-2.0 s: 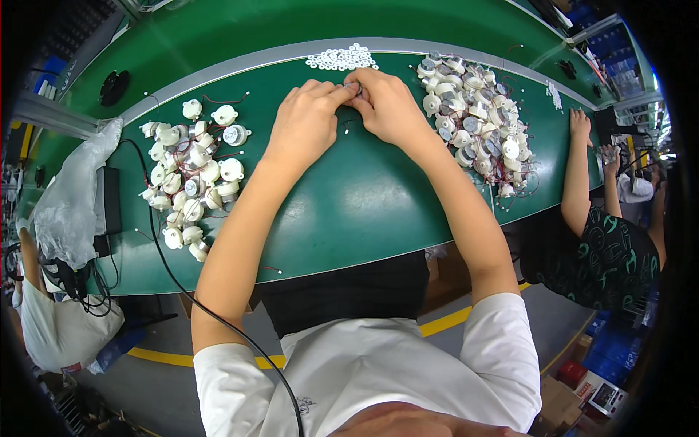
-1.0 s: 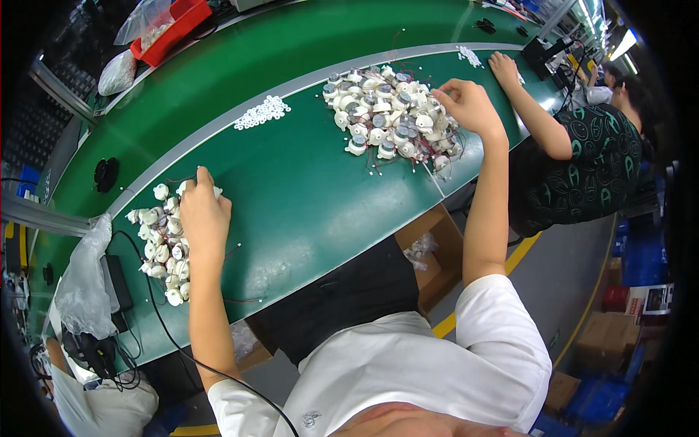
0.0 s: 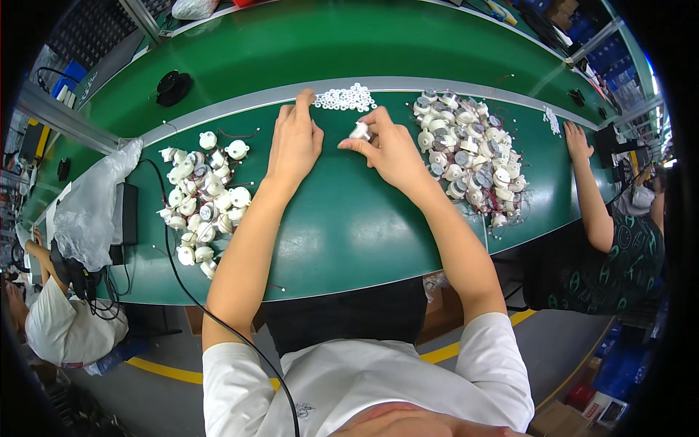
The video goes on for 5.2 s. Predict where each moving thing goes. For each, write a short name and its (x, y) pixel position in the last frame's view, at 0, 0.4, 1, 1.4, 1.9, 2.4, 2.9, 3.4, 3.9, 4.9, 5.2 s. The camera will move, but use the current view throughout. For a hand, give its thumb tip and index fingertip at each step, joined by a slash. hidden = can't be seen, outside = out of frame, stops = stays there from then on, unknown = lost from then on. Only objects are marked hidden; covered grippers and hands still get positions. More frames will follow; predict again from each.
white motor with grey cap and wires: (360, 132) (361, 134) (363, 133) (358, 129) (356, 131) (355, 134) (352, 134) (400, 129) (504, 162) hidden hidden
white motor with grey cap and wires: (237, 150) (237, 150) (237, 150) (237, 150) (237, 150) (237, 150) (237, 150) hidden hidden (279, 168) (348, 134)
small white plastic ring: hidden (331, 125) (350, 141) (350, 141) (350, 141) hidden hidden hidden hidden hidden hidden
left hand: (310, 123)/(309, 92) (325, 134)/(322, 102) (347, 153)/(342, 107) (347, 151)/(342, 115) (342, 157)/(351, 122) (340, 156)/(355, 125) (337, 152)/(356, 131) (261, 138)/(253, 108) (257, 163)/(265, 128) (279, 187)/(281, 158) (349, 131)/(330, 110)
right hand: (342, 146)/(361, 118) (358, 127)/(363, 122) (359, 131)/(368, 129) (360, 130)/(358, 120) (358, 131)/(354, 120) (354, 135)/(352, 125) (357, 143)/(351, 128) (394, 138)/(402, 124) (501, 158)/(509, 151) (303, 195)/(312, 141) (336, 149)/(340, 117)

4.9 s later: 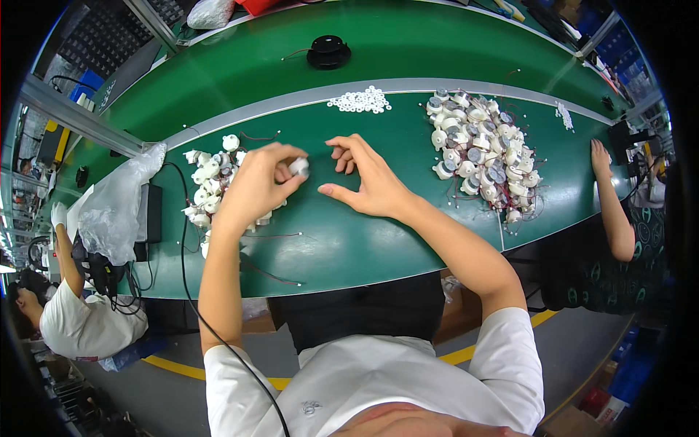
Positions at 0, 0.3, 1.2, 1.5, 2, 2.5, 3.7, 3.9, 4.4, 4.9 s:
white motor with grey cap and wires: (298, 167) (361, 134) (389, 140) (375, 135) (367, 136) stops
left hand: (298, 186)/(300, 158) (363, 131)/(345, 112) (365, 138)/(363, 104) (354, 144)/(354, 114) (353, 155)/(352, 112) (350, 153)/(363, 117) (364, 146)/(352, 109) (359, 151)/(352, 111) (354, 155)/(364, 125) (351, 154)/(365, 123)
right hand: (322, 193)/(329, 142) (352, 149)/(355, 118) (387, 143)/(380, 130) (376, 131)/(378, 130) (365, 132)/(376, 130) (363, 130)/(375, 132) (375, 131)/(370, 122) (373, 132)/(370, 124) (363, 133)/(368, 126) (366, 132)/(370, 125)

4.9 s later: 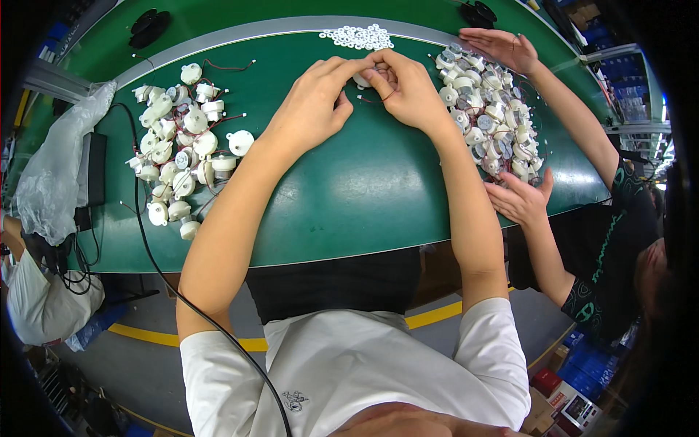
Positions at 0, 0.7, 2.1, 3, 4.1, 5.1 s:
white motor with grey cap and wires: (241, 143) (241, 143) (320, 90) (386, 53) (368, 72) (362, 73)
small white plastic ring: hidden hidden hidden hidden (358, 68) (352, 82)
left hand: (342, 97)/(366, 63) (337, 98)/(363, 73) (328, 109)/(336, 60) (321, 66)/(311, 15) (342, 73)/(342, 40) (346, 95)/(360, 47)
right hand: (362, 74)/(368, 67) (364, 83)/(362, 67) (382, 84)/(343, 32) (400, 48)/(369, 43) (370, 69)/(371, 69) (358, 70)/(363, 68)

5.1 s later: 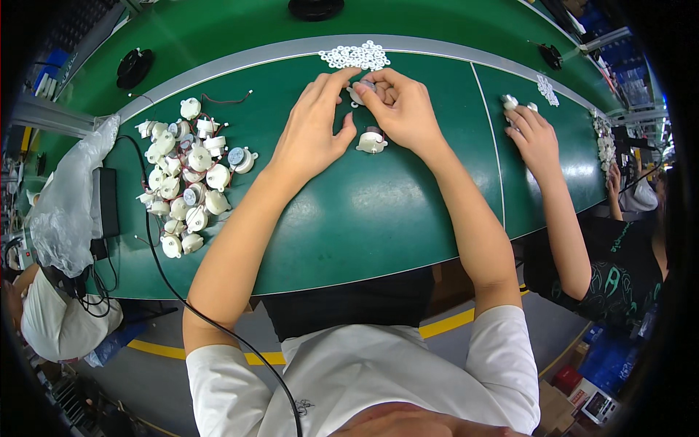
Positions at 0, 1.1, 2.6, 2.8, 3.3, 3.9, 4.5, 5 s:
white motor with grey cap and wires: (362, 93) (352, 102) (356, 103) (356, 105) (408, 91) (422, 81) stops
white motor with grey cap and wires: (371, 141) (371, 141) (371, 141) (371, 141) (371, 141) (380, 156) (390, 86) (378, 98)
left hand: (348, 117)/(357, 68) (321, 119)/(345, 85) (330, 128)/(355, 105) (328, 134)/(355, 110) (327, 113)/(346, 61) (354, 111)/(388, 59) (342, 117)/(363, 77) (347, 116)/(356, 63)
right hand: (357, 90)/(363, 86) (347, 99)/(355, 93) (364, 111)/(361, 100) (366, 115)/(358, 97) (397, 99)/(415, 93) (377, 184)/(372, 149) (380, 88)/(372, 88) (371, 103)/(365, 94)

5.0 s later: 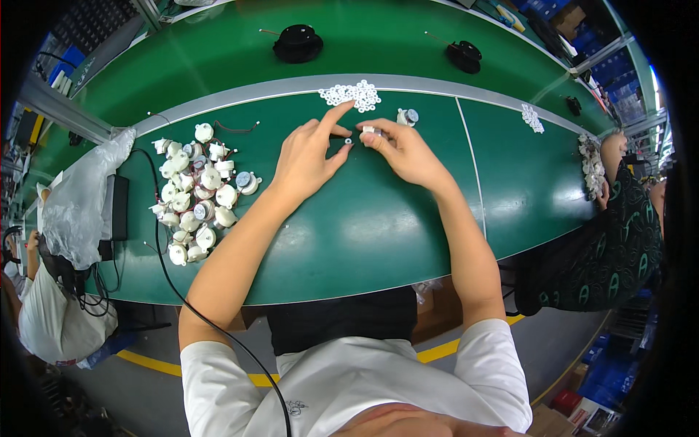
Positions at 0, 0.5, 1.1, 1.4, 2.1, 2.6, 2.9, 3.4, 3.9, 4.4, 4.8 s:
white motor with grey cap and wires: (370, 133) (364, 130) (361, 138) (368, 134) (360, 139) (359, 139) (360, 140) (360, 142) (369, 135) (425, 122) (436, 124)
white motor with grey cap and wires: (247, 182) (247, 182) (247, 182) (247, 182) (247, 182) (247, 182) (247, 182) (247, 182) (243, 182) (319, 165) (366, 124)
left hand: (342, 149)/(350, 101) (346, 153)/(352, 104) (334, 151)/(340, 105) (346, 154)/(351, 107) (345, 163)/(353, 121) (341, 157)/(361, 131) (340, 156)/(361, 138) (338, 157)/(356, 138) (243, 203)/(260, 176) (309, 179)/(321, 127) (362, 136)/(358, 91)
right hand: (363, 137)/(359, 129) (369, 132)/(365, 126) (362, 138)/(366, 133) (364, 129)/(372, 130) (355, 139)/(364, 134) (353, 141)/(363, 135) (354, 147)/(362, 142) (355, 147)/(358, 141) (365, 128)/(380, 111) (418, 119)/(419, 106) (376, 127)/(373, 100)

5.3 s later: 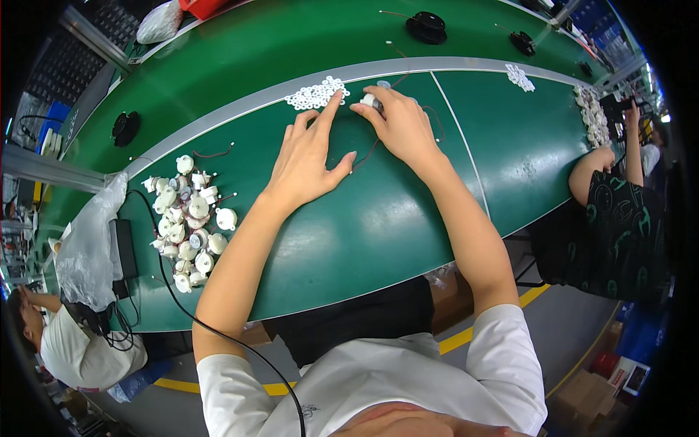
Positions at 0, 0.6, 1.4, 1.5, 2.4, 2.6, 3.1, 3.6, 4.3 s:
white motor with grey cap and wires: (371, 103) (355, 116) (358, 124) (356, 125) (359, 126) (355, 128) (355, 123) (353, 123) (348, 126)
left hand: (347, 158)/(339, 93) (337, 144)/(336, 100) (341, 141)/(339, 99) (339, 141)/(340, 98) (352, 151)/(349, 98) (353, 152)/(351, 100) (344, 141)/(340, 94) (336, 143)/(340, 101) (334, 143)/(349, 120)
right hand: (357, 105)/(369, 93) (356, 112)/(357, 111) (350, 117)/(364, 120) (348, 117)/(362, 120) (352, 115)/(369, 122) (350, 118)/(363, 123) (362, 119)/(357, 113) (356, 120)/(352, 111) (353, 125)/(346, 114)

